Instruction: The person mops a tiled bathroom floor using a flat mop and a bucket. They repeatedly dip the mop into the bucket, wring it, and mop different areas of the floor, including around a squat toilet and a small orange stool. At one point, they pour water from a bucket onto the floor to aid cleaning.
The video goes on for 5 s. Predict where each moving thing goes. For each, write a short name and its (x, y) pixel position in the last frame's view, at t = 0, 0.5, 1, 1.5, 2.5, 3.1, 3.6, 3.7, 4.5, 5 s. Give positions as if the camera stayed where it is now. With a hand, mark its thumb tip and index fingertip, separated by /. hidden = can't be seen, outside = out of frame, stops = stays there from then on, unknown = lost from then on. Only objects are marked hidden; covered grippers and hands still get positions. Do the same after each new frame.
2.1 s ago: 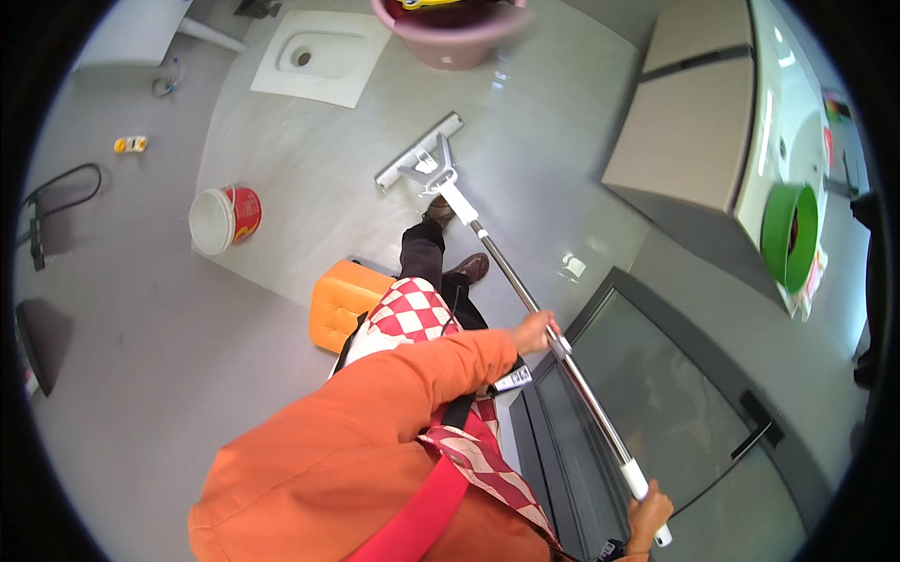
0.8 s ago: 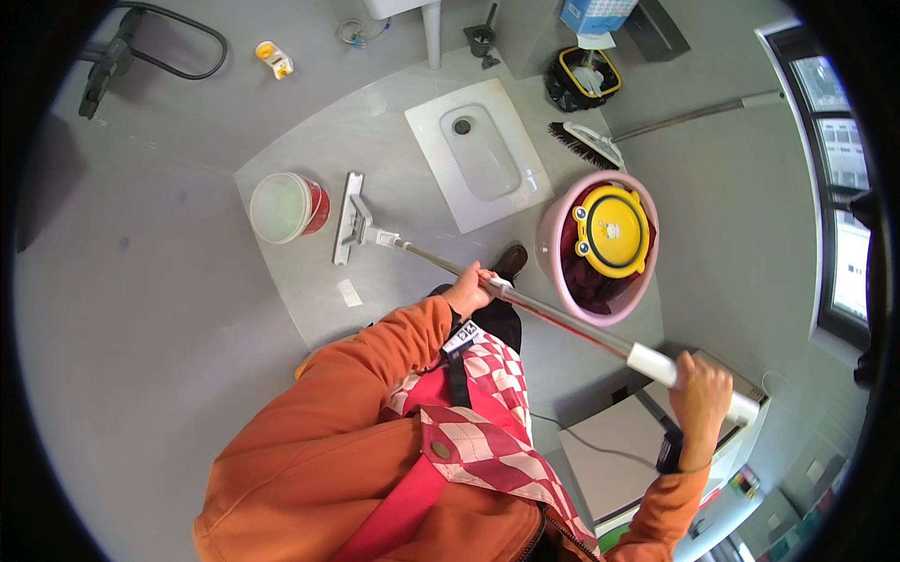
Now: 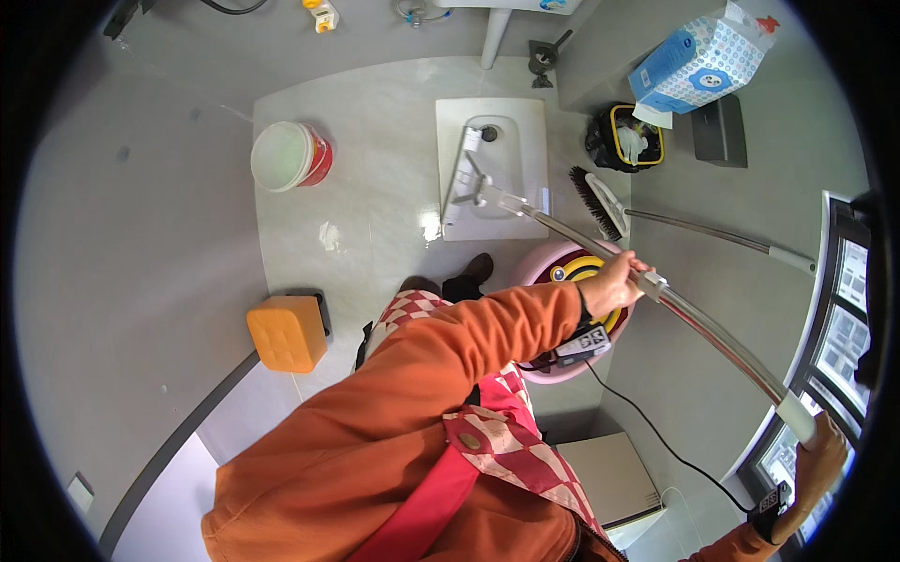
sponge mop with metal pole: (598, 250) (439, 192) (327, 206) (520, 221) (552, 276) (553, 262) (475, 331) (457, 352) (420, 378) (405, 340)
left hand: (636, 257)/(629, 262) (436, 209)/(433, 209) (342, 227)/(339, 219) (520, 232)/(519, 229) (532, 274)/(534, 276) (540, 239)/(541, 247) (474, 305)/(475, 309) (459, 332)/(459, 335) (423, 360)/(421, 363) (462, 231)/(456, 218)
right hand: (813, 437)/(817, 428) (685, 190)/(683, 176) (443, 194)/(442, 190) (758, 299)/(751, 286) (640, 445)/(645, 440) (554, 443)/(566, 442) (424, 490)/(439, 491) (397, 507)/(412, 508) (379, 521)/(393, 523) (320, 508)/(327, 521)

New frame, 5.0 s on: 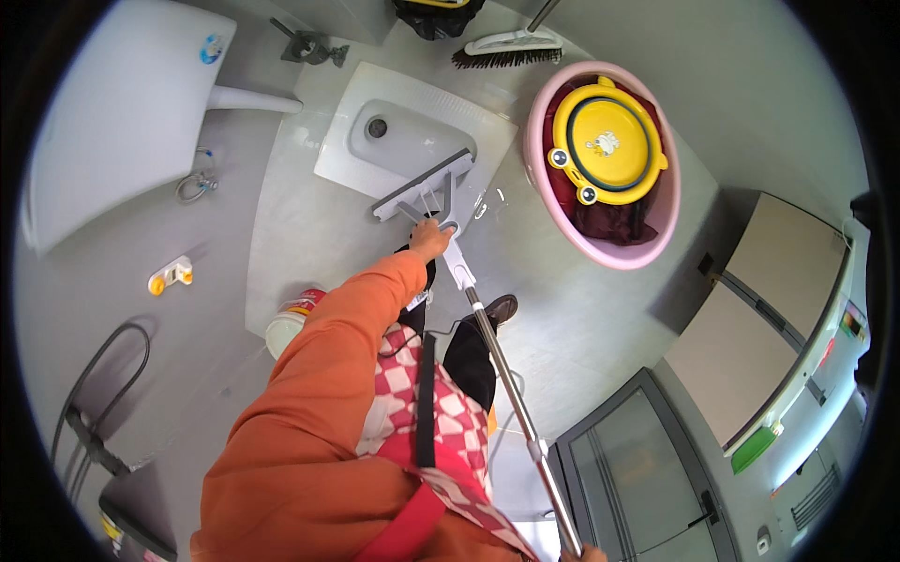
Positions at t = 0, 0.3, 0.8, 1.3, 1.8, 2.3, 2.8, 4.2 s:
sponge mop with metal pole: (506, 377) (485, 383) (429, 362) (423, 359) (436, 375) (444, 368) (424, 372) (515, 423)
left hand: (450, 229)/(435, 224) (463, 226)/(443, 238) (447, 234)/(427, 219) (441, 263)/(422, 243) (442, 284)/(430, 262) (375, 176)/(376, 172) (373, 188)/(400, 224) (562, 345)/(564, 346)
right hand: (562, 554)/(578, 555) outside outside outside outside outside outside (406, 524)/(415, 520)

